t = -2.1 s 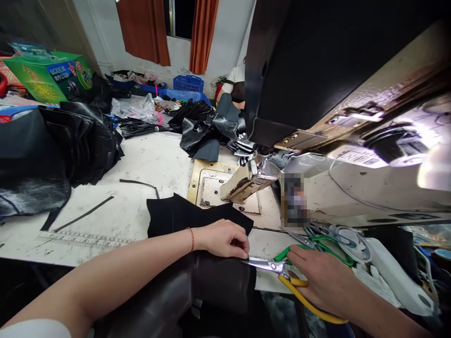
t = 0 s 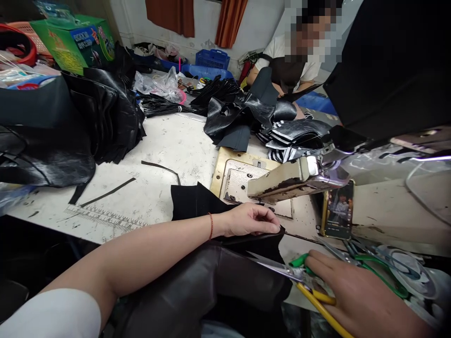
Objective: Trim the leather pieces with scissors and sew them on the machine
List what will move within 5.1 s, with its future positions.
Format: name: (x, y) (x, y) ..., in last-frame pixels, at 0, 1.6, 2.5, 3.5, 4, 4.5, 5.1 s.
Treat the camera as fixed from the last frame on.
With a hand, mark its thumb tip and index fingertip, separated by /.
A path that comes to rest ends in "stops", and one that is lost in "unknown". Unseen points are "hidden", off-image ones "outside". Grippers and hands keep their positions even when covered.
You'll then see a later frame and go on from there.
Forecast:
yellow and green handled scissors: hidden (295, 284) (278, 273) (273, 270) (266, 255) (262, 258) (261, 258)
black leather piece with fabric lining: (215, 265) (220, 260) (218, 255) (219, 256) (216, 257) (209, 257) (197, 259)
left hand: (289, 231)/(277, 229) (287, 222)/(275, 225) (287, 219)/(274, 221) (287, 219)/(274, 222) (271, 235)/(255, 223) (224, 259)/(221, 250) (230, 252)/(222, 247)

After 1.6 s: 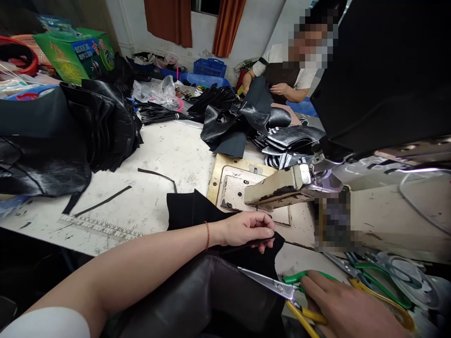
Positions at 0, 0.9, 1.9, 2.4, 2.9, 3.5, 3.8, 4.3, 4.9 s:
yellow and green handled scissors: (292, 294) (275, 283) (270, 279) (262, 264) (258, 267) (257, 267) (258, 267) (256, 268) (246, 262)
black leather piece with fabric lining: (215, 270) (213, 266) (214, 267) (210, 267) (204, 268) (192, 269) (192, 270) (194, 270) (189, 271)
left hand: (280, 231)/(270, 232) (281, 228)/(269, 229) (280, 228)/(269, 230) (266, 244)/(251, 231) (219, 269)/(216, 259) (225, 262)/(217, 256) (224, 261)/(217, 254) (223, 261)/(217, 254) (228, 261)/(216, 252)
right hand: (324, 304)/(308, 303) (296, 285)/(287, 287) (303, 294)/(286, 292) (301, 269)/(282, 269) (301, 282)/(281, 272) (294, 286)/(270, 273) (291, 280)/(271, 278) (290, 280)/(270, 278) (276, 274)/(257, 268)

